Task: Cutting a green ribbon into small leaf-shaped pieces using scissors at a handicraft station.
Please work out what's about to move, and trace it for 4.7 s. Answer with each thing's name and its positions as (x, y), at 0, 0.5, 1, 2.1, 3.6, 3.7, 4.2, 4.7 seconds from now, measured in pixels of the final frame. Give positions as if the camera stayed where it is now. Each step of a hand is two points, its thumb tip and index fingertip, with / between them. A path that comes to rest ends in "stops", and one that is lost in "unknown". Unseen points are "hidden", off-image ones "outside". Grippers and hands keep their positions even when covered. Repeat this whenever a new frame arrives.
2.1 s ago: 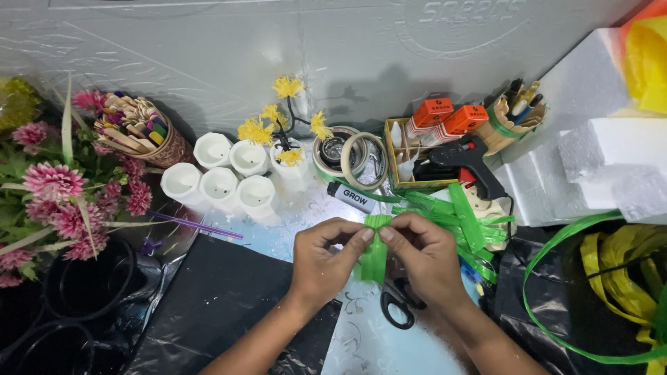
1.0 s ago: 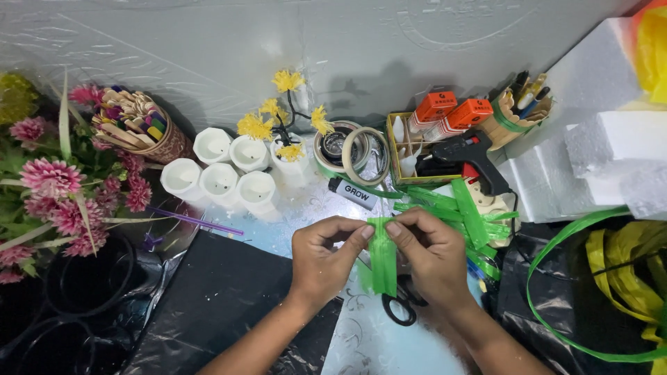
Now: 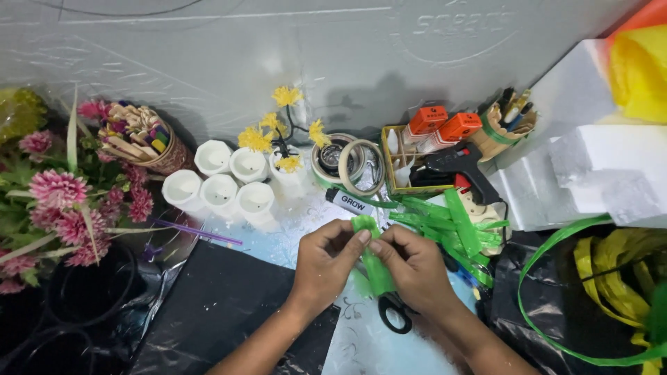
short green ribbon piece: (372, 255) (366, 252) (359, 236) (357, 222) (374, 262) (376, 261) stops
left hand: (366, 233)/(368, 242) (365, 233)/(361, 251) (367, 235)/(357, 257) (357, 226)/(351, 239) (362, 234)/(363, 237) stops
right hand: (371, 244)/(382, 258) (368, 248)/(387, 267) (372, 245)/(389, 266) (370, 242)/(371, 235) (378, 238)/(377, 246) (379, 238)/(380, 245) (380, 235)/(379, 243) (383, 234)/(381, 246)

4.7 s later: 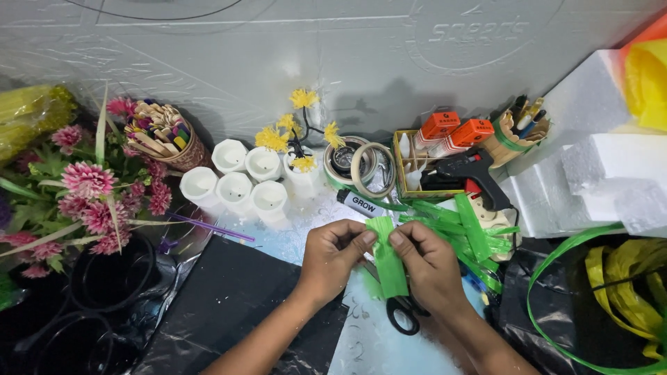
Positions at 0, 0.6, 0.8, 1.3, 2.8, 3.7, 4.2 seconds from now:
short green ribbon piece: (388, 257) (387, 270) (384, 268) (371, 259) (319, 203) (351, 223) (350, 222)
bunch of green ribbon strips: (466, 231) (466, 231) (466, 231) (466, 231) (466, 231) (439, 227) (441, 255)
small white foam block: (447, 205) (447, 205) (447, 205) (447, 205) (447, 205) (451, 210) (455, 217)
left hand: (373, 234)/(372, 241) (381, 242)/(377, 254) (378, 239)/(379, 246) (376, 239)/(375, 255) (310, 193)/(313, 204) (349, 212)/(347, 207) (348, 212)/(347, 207)
right hand: (394, 235)/(392, 247) (392, 236)/(391, 244) (395, 234)/(392, 246) (433, 215)/(398, 227) (413, 223)/(410, 214) (454, 254)/(452, 231) (460, 239)/(452, 227)

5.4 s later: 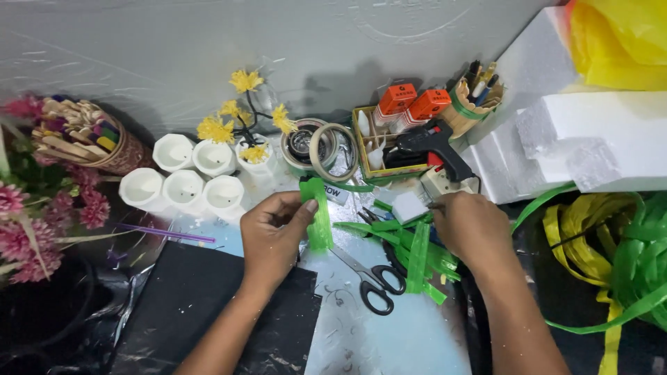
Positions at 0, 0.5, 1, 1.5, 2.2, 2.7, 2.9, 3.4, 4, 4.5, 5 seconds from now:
short green ribbon piece: (317, 214) (318, 216) (318, 218) (325, 218) (310, 220) (315, 224) (316, 223) (320, 226) (332, 223) (333, 234) (332, 240)
thin metal needle: hidden hidden (441, 195) (408, 196) (350, 206) (363, 208) (369, 212) (335, 222) (336, 210) (339, 210) (344, 207)
left hand: (314, 204)/(313, 197) (314, 205)/(313, 199) (314, 206)/(314, 205) (315, 213)/(319, 204) (309, 221)/(307, 216) (314, 227)/(310, 227) (314, 226)/(309, 228) (322, 227)/(319, 228) (327, 228)/(322, 223) (332, 219)/(331, 217) (333, 216)/(335, 218)
right hand: (440, 217)/(442, 213) (435, 210)/(439, 212) (446, 200)/(441, 201) (415, 185)/(423, 176) (386, 206)/(396, 187) (394, 210)/(402, 200) (400, 215)/(410, 203) (355, 221)/(355, 212) (343, 212)/(342, 204) (348, 210)/(342, 204) (353, 208)/(347, 203)

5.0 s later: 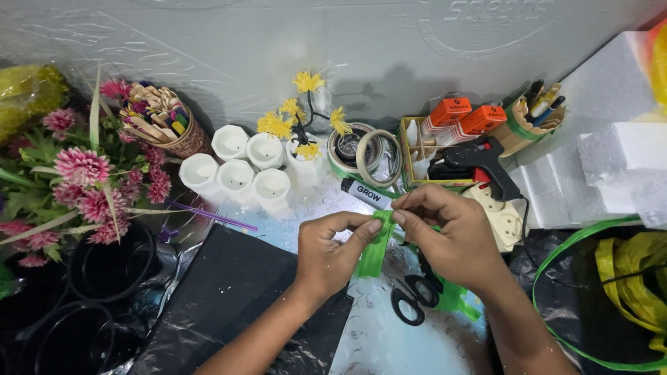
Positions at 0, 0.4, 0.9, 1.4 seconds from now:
short green ribbon piece: (374, 243) (374, 244) (363, 234) (372, 221)
thin metal needle: (391, 211) (393, 212) (406, 208) (407, 198)
left hand: (378, 219)/(379, 222) (377, 220)/(378, 222) (361, 211)/(364, 212) (370, 217)/(373, 203)
right hand: (400, 214)/(394, 208) (401, 214)/(397, 208) (417, 212)/(420, 209) (424, 198)/(422, 190)

